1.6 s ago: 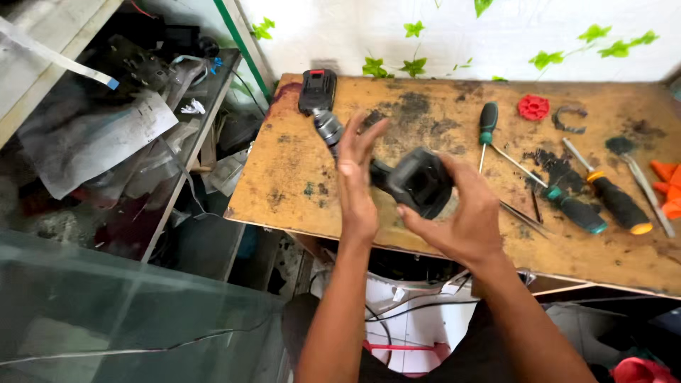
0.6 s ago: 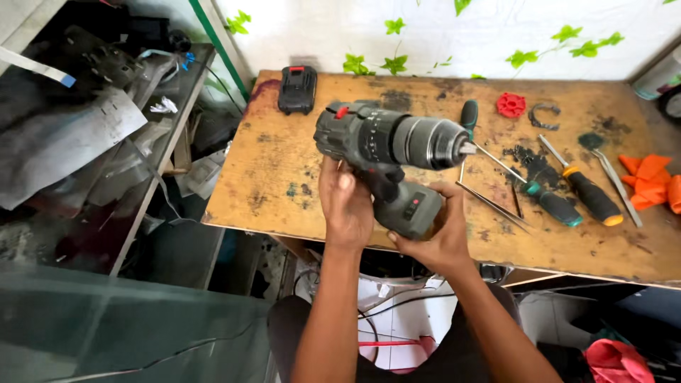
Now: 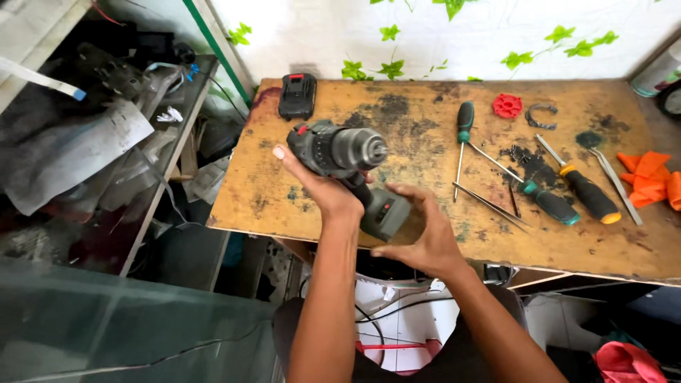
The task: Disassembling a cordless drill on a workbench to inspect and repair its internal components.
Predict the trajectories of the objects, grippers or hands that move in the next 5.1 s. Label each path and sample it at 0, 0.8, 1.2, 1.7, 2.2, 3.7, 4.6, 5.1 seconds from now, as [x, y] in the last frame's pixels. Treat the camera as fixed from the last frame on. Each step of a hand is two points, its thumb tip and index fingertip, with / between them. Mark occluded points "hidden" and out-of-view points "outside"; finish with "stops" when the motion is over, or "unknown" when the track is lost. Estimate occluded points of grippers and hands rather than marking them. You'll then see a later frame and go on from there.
grey cordless drill: [346, 170] [375, 177] [375, 188] [375, 184] [355, 197] [367, 138] [347, 133] [339, 134]
left hand: [284, 158]/[333, 145] [341, 179]/[327, 129] [324, 154]/[344, 167] [319, 151]/[343, 173] [294, 199]/[347, 182] [312, 110]/[350, 142] [289, 108]/[337, 130] [284, 112]/[326, 130]
right hand: [370, 249]/[401, 191] [373, 195]/[401, 147] [352, 217]/[371, 153] [382, 207]/[426, 139] [372, 217]/[367, 176] [427, 142]/[425, 137] [351, 160]/[357, 144] [338, 159]/[345, 127]

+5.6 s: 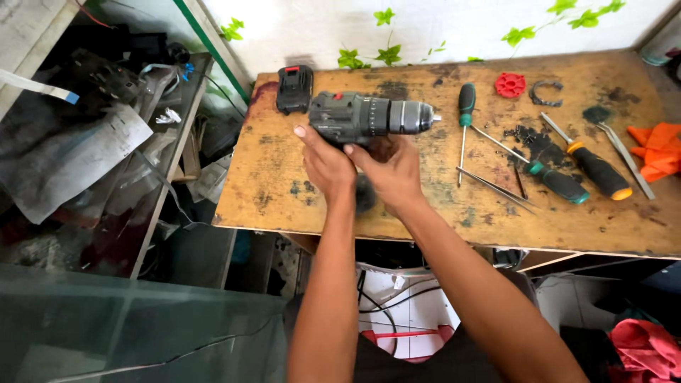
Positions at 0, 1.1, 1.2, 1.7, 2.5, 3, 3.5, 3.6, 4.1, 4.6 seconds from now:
grey cordless drill: [360, 126] [361, 134] [356, 134] [352, 130] [351, 134] [348, 134] [360, 143] [356, 141] [352, 137] [353, 135]
left hand: [298, 130]/[322, 128] [308, 139]/[333, 142] [324, 140]/[314, 133] [313, 134]/[331, 146] [322, 142]/[313, 136] [322, 145]/[315, 142] [328, 157]/[323, 151] [327, 158]/[322, 151] [319, 147]/[323, 146] [320, 154]/[314, 150]
right hand: [344, 146]/[359, 123] [410, 141]/[450, 68] [390, 159]/[400, 104] [390, 146]/[401, 124] [396, 141]/[398, 126] [396, 124]/[391, 112] [409, 153]/[428, 137] [408, 156]/[423, 139] [412, 146]/[417, 132] [408, 131]/[413, 114]

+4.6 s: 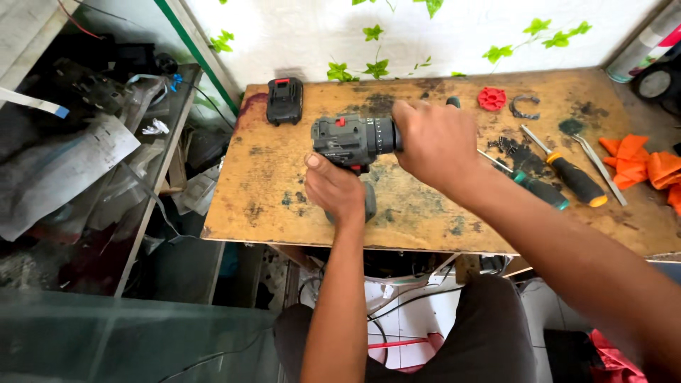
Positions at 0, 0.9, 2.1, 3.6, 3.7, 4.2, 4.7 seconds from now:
grey cordless drill: [350, 146] [361, 149] [374, 158] [355, 132] [357, 134] [350, 134] [355, 129]
red plastic end cap: [492, 99] [492, 99] [492, 99] [491, 72] [486, 72] [367, 126] [375, 125]
left hand: [316, 165]/[311, 160] [384, 174]/[366, 165] [393, 117]/[390, 126] [344, 93]/[350, 108] [346, 89]/[351, 109] [353, 69]/[354, 107] [349, 67]/[356, 107]
right hand: [405, 142]/[409, 126] [414, 151]/[416, 91] [348, 170]/[385, 141] [495, 87]/[488, 78] [506, 73]/[488, 61] [373, 122]/[365, 98] [356, 148]/[381, 114]

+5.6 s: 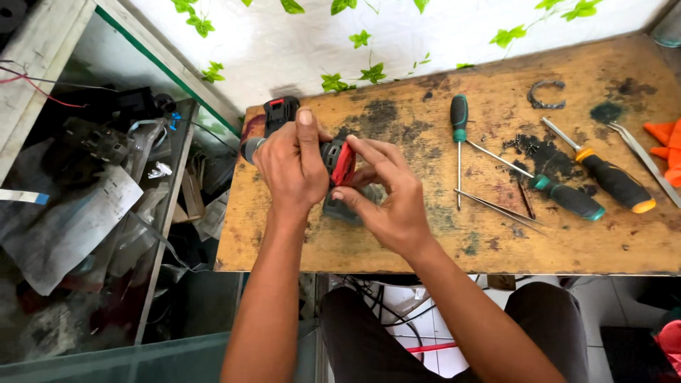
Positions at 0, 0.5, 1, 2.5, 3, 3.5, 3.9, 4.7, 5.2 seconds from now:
red plastic end cap: [342, 163] [343, 161] [346, 165] [342, 171] [348, 175] stops
left hand: [295, 113]/[330, 142] [295, 112]/[329, 140] [300, 113]/[332, 142] [351, 183]/[351, 143] [355, 173]/[360, 157] [354, 178]/[353, 138] [356, 181]/[351, 135] [357, 178]/[351, 139] [350, 174]/[351, 141]
right hand: [335, 189]/[356, 136] [337, 188]/[349, 137] [336, 189]/[347, 142] [388, 85]/[332, 115] [498, 136]/[497, 134] [449, 128]/[446, 121] [366, 153]/[365, 146] [359, 151]/[358, 154] [354, 148]/[372, 166]

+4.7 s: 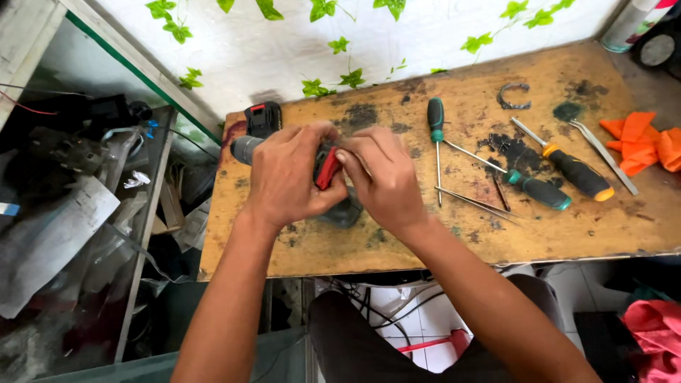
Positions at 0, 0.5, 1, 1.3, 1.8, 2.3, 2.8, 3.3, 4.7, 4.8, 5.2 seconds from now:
long green-handled screwdriver: [436, 135] [436, 135] [436, 135] [436, 135] [436, 135] [451, 136] [439, 110] [455, 191] [437, 183] [439, 185] [429, 189]
left hand: [339, 175]/[332, 137] [332, 171]/[332, 139] [337, 169]/[338, 148] [332, 172]/[333, 150] [337, 170]/[339, 151] [336, 170]/[336, 151] [330, 171]/[331, 153] stops
right hand: [340, 148]/[339, 151] [336, 145]/[353, 162] [496, 180]/[505, 168] [510, 186]/[511, 174] [542, 183]/[546, 179] [458, 131]/[437, 121] [451, 117]/[438, 92] [470, 205]/[472, 170] [453, 192]/[460, 175] [446, 209]/[478, 163] [440, 208]/[475, 180]

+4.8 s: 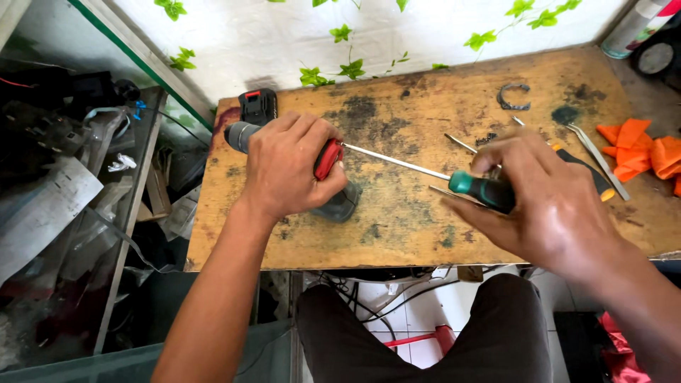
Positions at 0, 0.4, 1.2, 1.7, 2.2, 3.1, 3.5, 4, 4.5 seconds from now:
long green-handled screwdriver: [455, 181] [452, 185] [450, 174] [446, 176] [443, 174] [448, 178] [449, 175] [449, 166] [444, 174]
right hand: [447, 207]/[483, 162] [441, 206]/[479, 179] [444, 203]/[476, 177] [449, 180]/[472, 172] [437, 184]/[460, 166] [460, 182]/[468, 172] [445, 206]/[479, 161] [439, 193]/[474, 167] [451, 169]/[468, 155]

